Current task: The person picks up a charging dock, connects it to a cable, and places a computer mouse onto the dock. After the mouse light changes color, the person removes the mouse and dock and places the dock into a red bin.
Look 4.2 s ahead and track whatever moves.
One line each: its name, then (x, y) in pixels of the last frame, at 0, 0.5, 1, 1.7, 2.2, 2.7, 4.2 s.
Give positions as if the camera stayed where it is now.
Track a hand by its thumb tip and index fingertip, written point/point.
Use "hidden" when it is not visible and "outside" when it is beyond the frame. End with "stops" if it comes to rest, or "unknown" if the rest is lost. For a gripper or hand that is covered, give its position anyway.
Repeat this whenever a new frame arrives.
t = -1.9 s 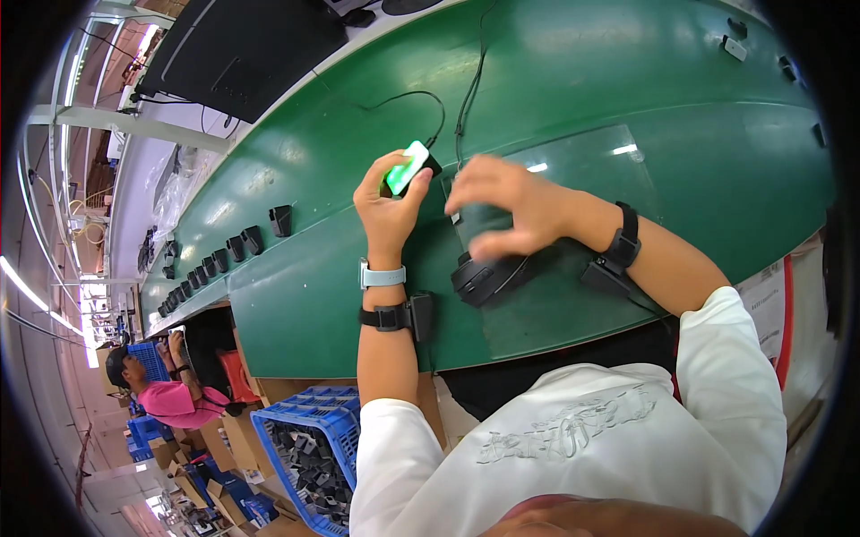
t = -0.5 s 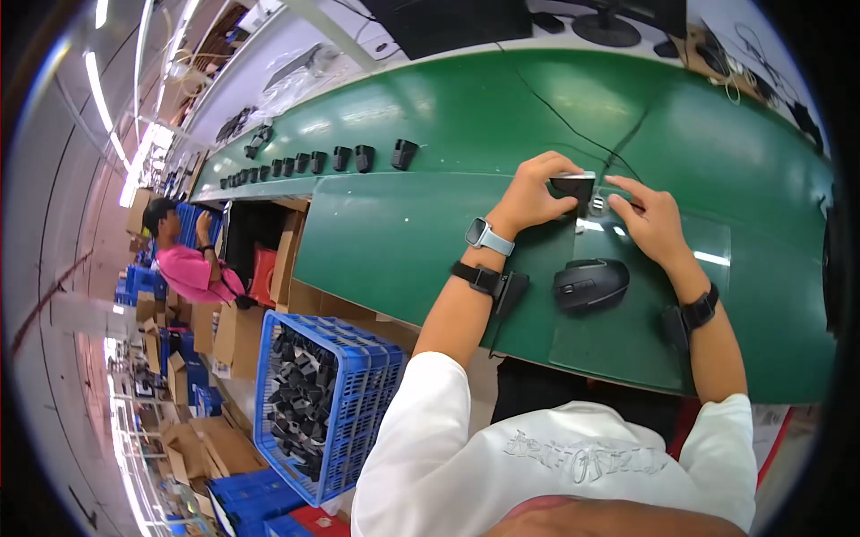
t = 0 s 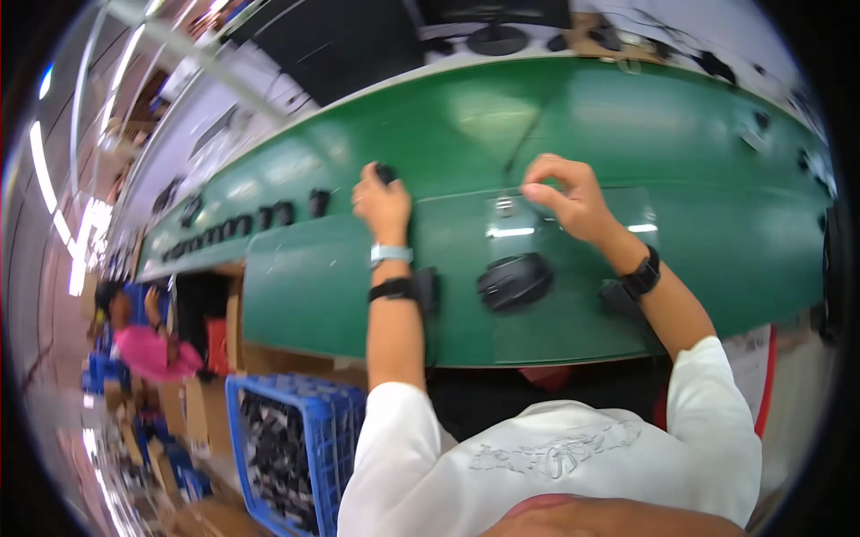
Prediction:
black charging dock with light-up base: (384, 175) (365, 180) (362, 183) (356, 181) (368, 181) (367, 177) (385, 173)
thin black charging cable: (482, 158) (496, 174) stops
left hand: (392, 182)/(368, 166) (376, 188)/(356, 178) (376, 189)/(353, 181) (374, 185)/(363, 183) (383, 185)/(371, 182) (385, 183)/(374, 181) (406, 183)/(390, 178)
right hand: (529, 199)/(530, 196) (742, 233)/(691, 247) (725, 239)/(660, 258) (726, 280)/(657, 306) (713, 332)/(606, 387) (677, 390)/(532, 446) (661, 441)/(597, 470)

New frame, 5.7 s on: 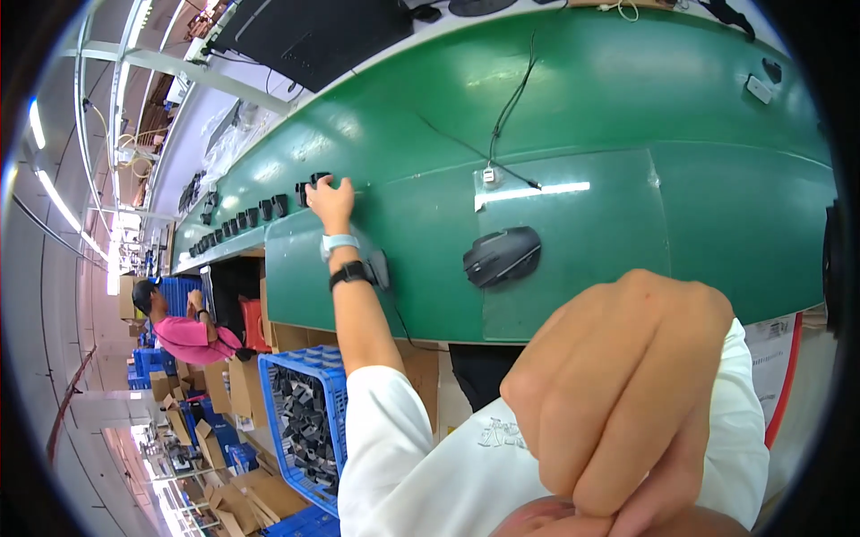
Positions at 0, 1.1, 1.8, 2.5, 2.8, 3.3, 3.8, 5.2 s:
left hand: (347, 175)/(331, 175) (419, 137)/(422, 162) (409, 149)/(422, 153) (408, 168)/(409, 168) (397, 155)/(401, 153) (395, 157)/(404, 146) (402, 151)/(406, 145) (402, 153)/(406, 150)
right hand: outside/(580, 518) (496, 129)/(522, 156) (531, 125)/(524, 130) (518, 115)/(506, 104) (525, 108)/(508, 90) (525, 104)/(518, 89) (529, 112)/(514, 105) (521, 124)/(515, 126)

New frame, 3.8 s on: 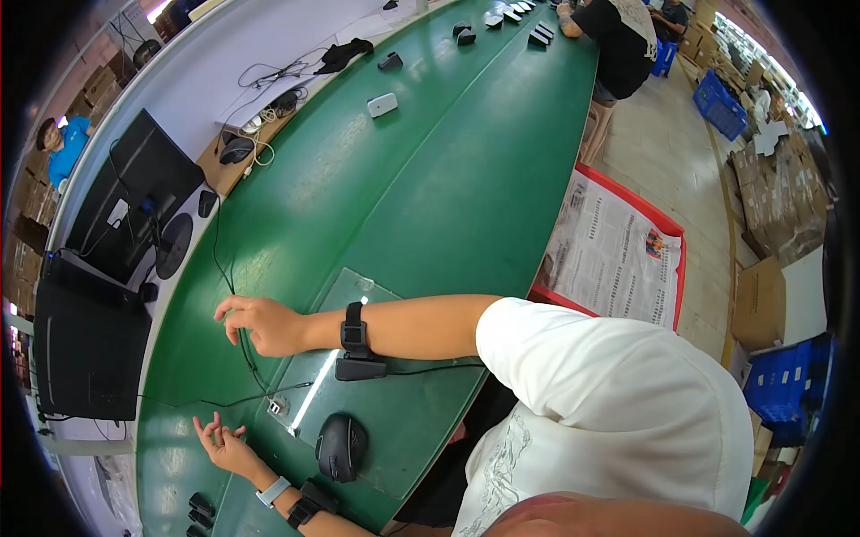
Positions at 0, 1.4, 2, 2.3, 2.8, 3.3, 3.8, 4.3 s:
left hand: (221, 429)/(219, 423) (223, 430)/(223, 427) (231, 435)/(226, 430) (233, 437)/(227, 431) (234, 436)/(231, 432) (238, 431)/(236, 426) (237, 425)/(236, 421) (234, 419)/(234, 419)
right hand: (256, 329)/(242, 337) (261, 342)/(259, 348) (268, 356)/(265, 362) (270, 363)/(267, 370) (273, 367)/(271, 375) (271, 369)/(267, 379) (272, 368)/(267, 379) (269, 360)/(262, 372)

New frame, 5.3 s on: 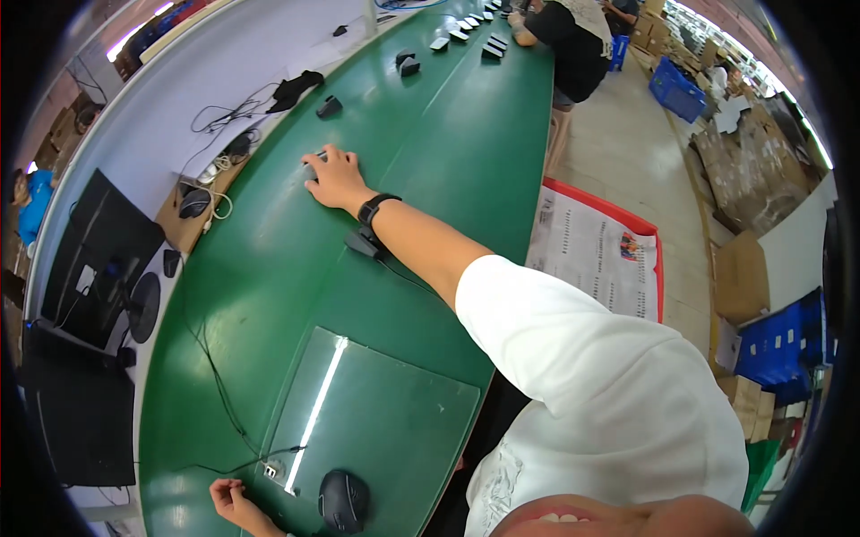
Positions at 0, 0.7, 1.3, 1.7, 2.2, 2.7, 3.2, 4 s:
black charging dock with light-up base: (317, 164) (216, 496) (223, 512) (226, 507) (235, 485) (243, 483) (247, 490) (251, 496)
thin black charging cable: (245, 466) (245, 466) (245, 466) (229, 446) (211, 419) (209, 413) (210, 429) (217, 441)
left hand: (234, 484)/(229, 481) (226, 485)/(221, 468) (223, 475)/(219, 460) (225, 500)/(212, 473) (246, 472)/(221, 463) (227, 475)/(225, 462) (221, 475)/(234, 466) (223, 476)/(236, 474)
right hand: (309, 187)/(309, 159) (220, 473)/(206, 459) (242, 444)/(243, 432) (279, 445)/(273, 440) (224, 458)/(225, 451) (224, 461)/(223, 452) (239, 467)/(236, 458) (249, 474)/(243, 467)

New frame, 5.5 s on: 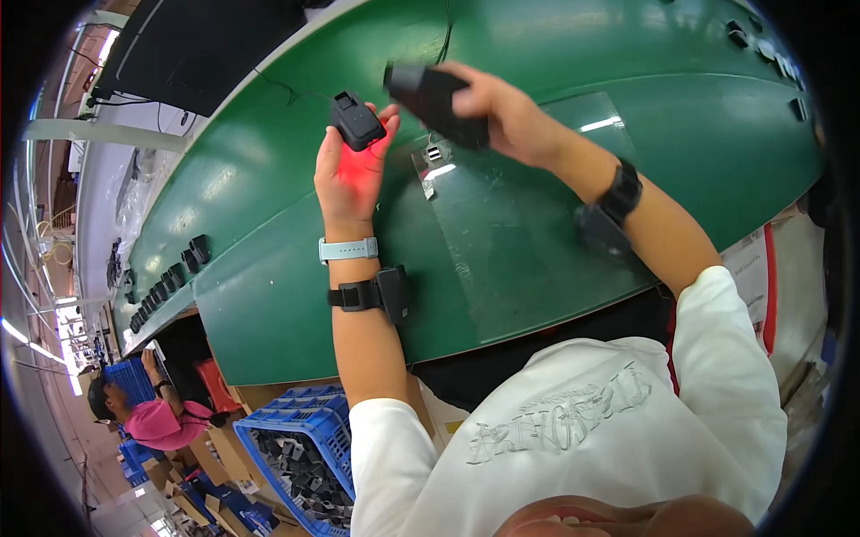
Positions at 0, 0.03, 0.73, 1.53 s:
black charging dock with light-up base: (356, 121) (362, 119) (397, 124) (387, 135)
black computer mouse: (435, 102) (443, 86) (424, 92) (411, 109)
thin black charging cable: (286, 89) (290, 85) (318, 88) (294, 110)
left hand: (326, 126)/(356, 101) (325, 125)/(357, 101) (414, 140)/(378, 104) (407, 143)/(395, 106)
right hand: (457, 125)/(414, 110) (462, 91)/(420, 89) (437, 103)/(419, 67) (430, 140)/(417, 74)

